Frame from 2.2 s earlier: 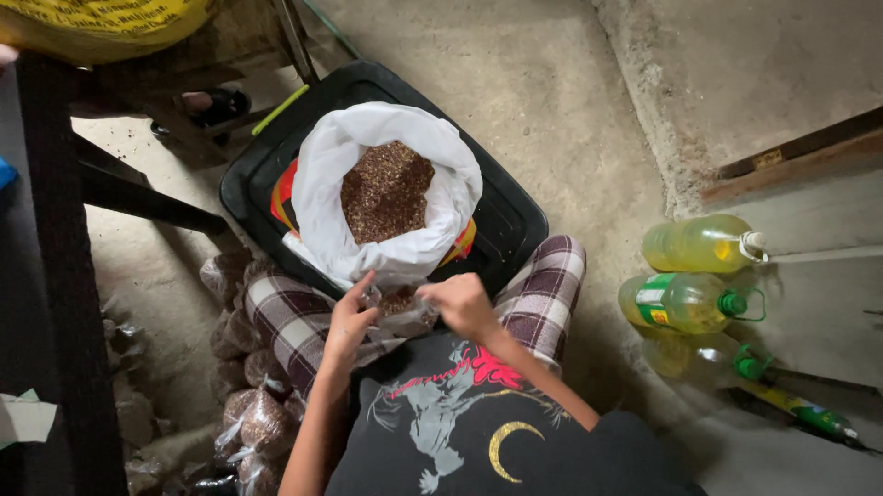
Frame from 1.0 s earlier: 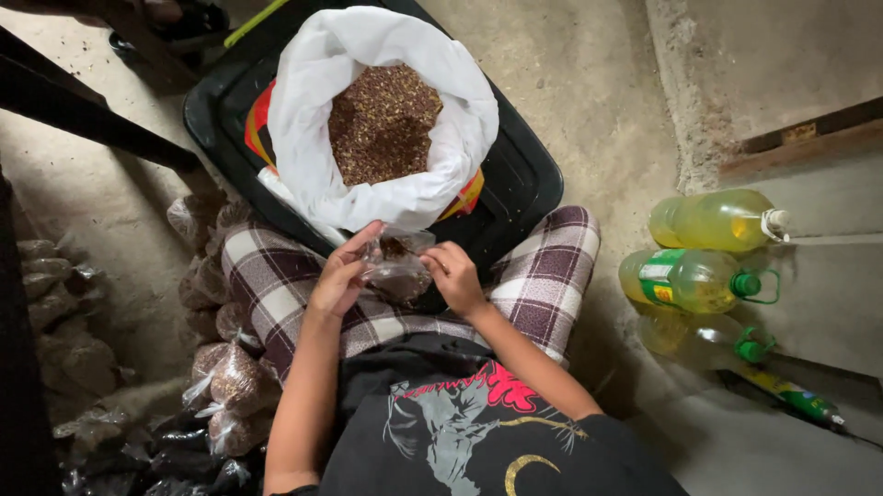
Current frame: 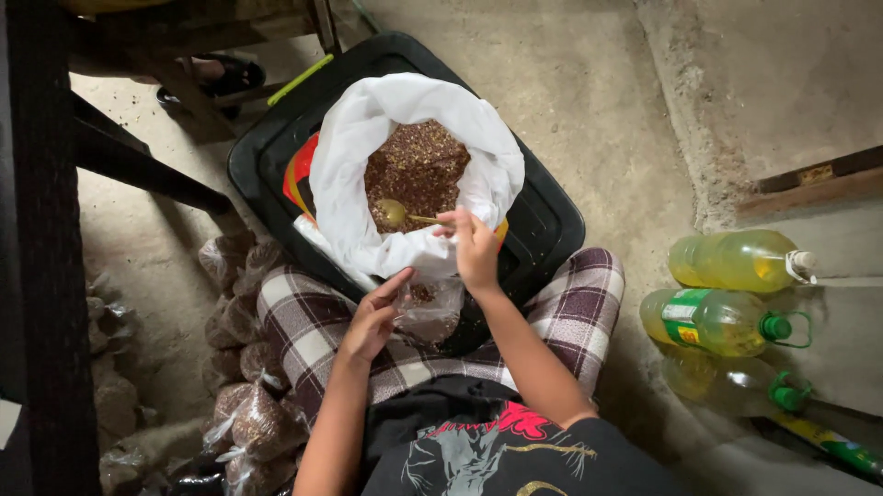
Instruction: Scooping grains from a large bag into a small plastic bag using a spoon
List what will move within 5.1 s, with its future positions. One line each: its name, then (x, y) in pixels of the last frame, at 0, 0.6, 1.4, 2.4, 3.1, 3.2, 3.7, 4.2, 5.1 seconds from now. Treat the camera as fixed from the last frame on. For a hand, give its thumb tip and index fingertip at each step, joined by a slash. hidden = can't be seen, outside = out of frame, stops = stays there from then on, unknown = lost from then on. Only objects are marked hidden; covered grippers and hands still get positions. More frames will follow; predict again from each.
gold spoon: (419, 219) (487, 285) (466, 221) (483, 265) (468, 218) (451, 217) (444, 226) (485, 294) (473, 253)
right hand: (459, 211)/(436, 219) (561, 279)/(523, 287) (488, 234)/(476, 242) (551, 265)/(517, 266) (500, 239)/(486, 231) (474, 230)/(464, 229) (494, 223)/(472, 221) (548, 289)/(515, 293) (459, 224)/(448, 228)

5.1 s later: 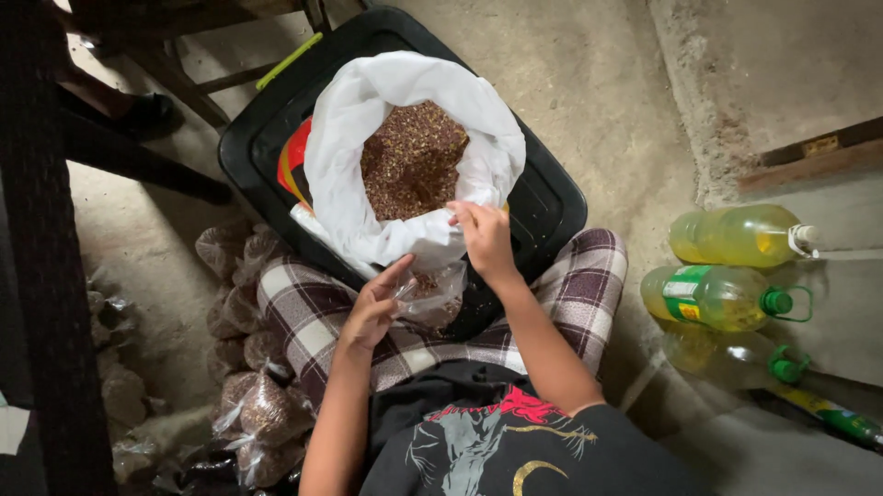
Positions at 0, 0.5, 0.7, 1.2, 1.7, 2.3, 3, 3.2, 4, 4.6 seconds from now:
gold spoon: (470, 234) (463, 213) (489, 247) (460, 283) (452, 241) (444, 197) (490, 272) (455, 287) (461, 243) (465, 212)
right hand: (455, 205)/(444, 210) (527, 206)/(500, 210) (561, 240)/(528, 243) (498, 285)/(480, 283) (465, 194)/(458, 197) (493, 182)/(469, 188) (549, 263)/(519, 265) (484, 295)/(473, 287) (447, 212)/(449, 201) (512, 213)/(493, 214)

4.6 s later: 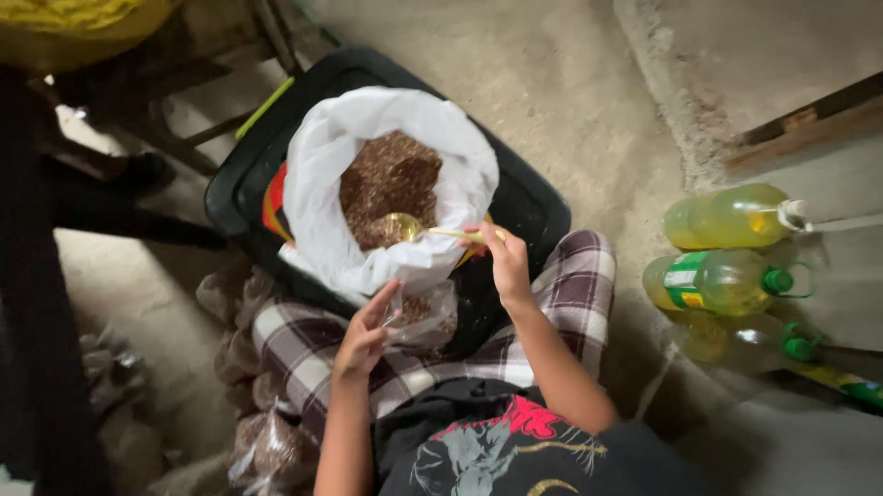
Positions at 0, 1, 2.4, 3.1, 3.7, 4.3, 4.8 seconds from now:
gold spoon: (439, 231) (479, 279) (447, 233) (452, 289) (447, 262) (443, 238) (451, 298)
right hand: (484, 227)/(466, 230) (517, 286)/(501, 293) (507, 226)/(480, 230) (487, 295)/(473, 290) (428, 234)/(423, 232) (503, 229)/(478, 233) (491, 309)/(475, 297)

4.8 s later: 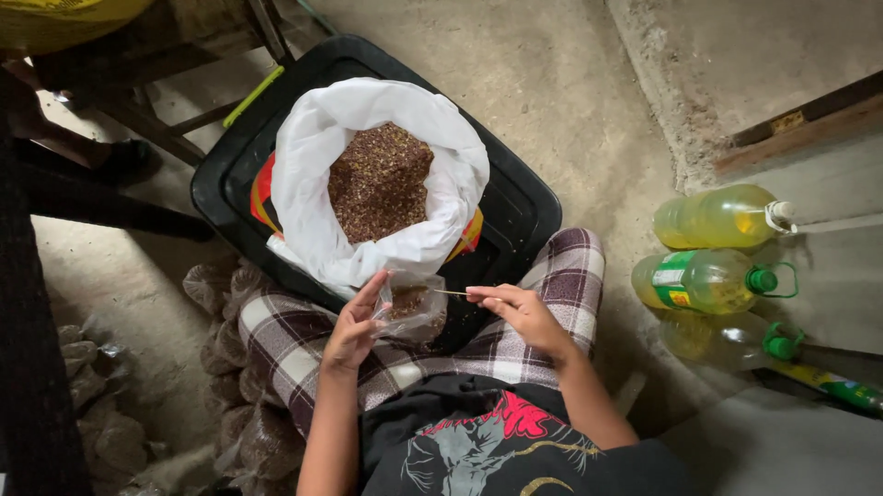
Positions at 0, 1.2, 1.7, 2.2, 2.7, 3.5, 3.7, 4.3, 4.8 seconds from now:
gold spoon: (447, 292) (427, 224) (455, 282) (446, 218) (406, 227) (458, 286) (456, 283) (439, 250) (427, 225)
right hand: (487, 303)/(471, 291) (479, 221)/(461, 222) (516, 278)/(492, 276) (499, 228)/(478, 222) (436, 219)/(423, 221) (511, 279)/(490, 276) (498, 290)/(480, 280) (421, 240)/(419, 228) (476, 219)/(456, 220)

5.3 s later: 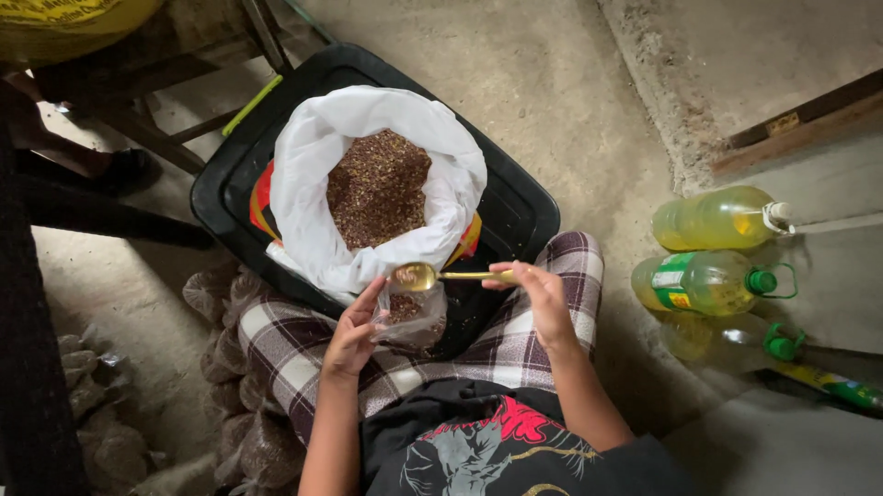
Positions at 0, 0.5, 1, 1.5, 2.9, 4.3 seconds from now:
gold spoon: (457, 276) (443, 291) (426, 262) (410, 236) (437, 229) (443, 300)
right hand: (519, 263)/(492, 266) (484, 299)/(469, 291) (432, 243)/(426, 235) (452, 235)/(434, 235) (479, 230)/(461, 234) (476, 313)/(463, 303)

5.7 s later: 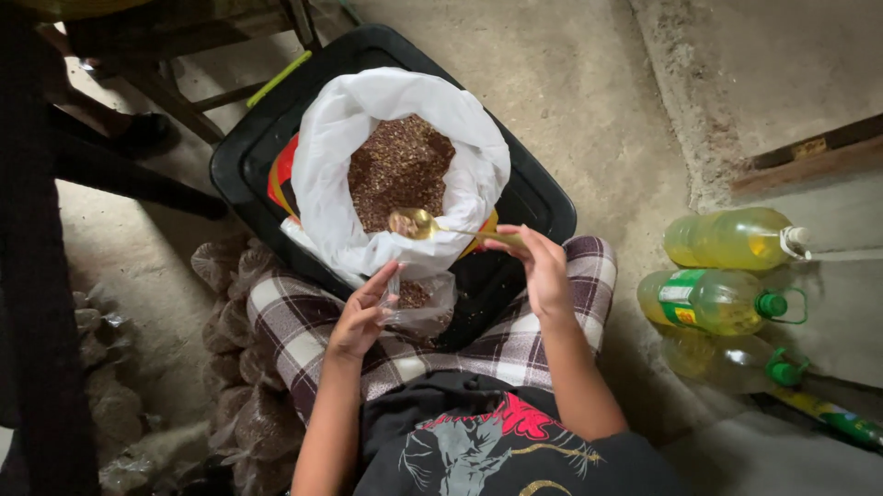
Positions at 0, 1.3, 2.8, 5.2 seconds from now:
gold spoon: (457, 231) (430, 218) (450, 217) hidden
right hand: (524, 229)/(498, 225) (461, 214)/(445, 218) (470, 244)/(461, 229) (431, 225)/(429, 213)

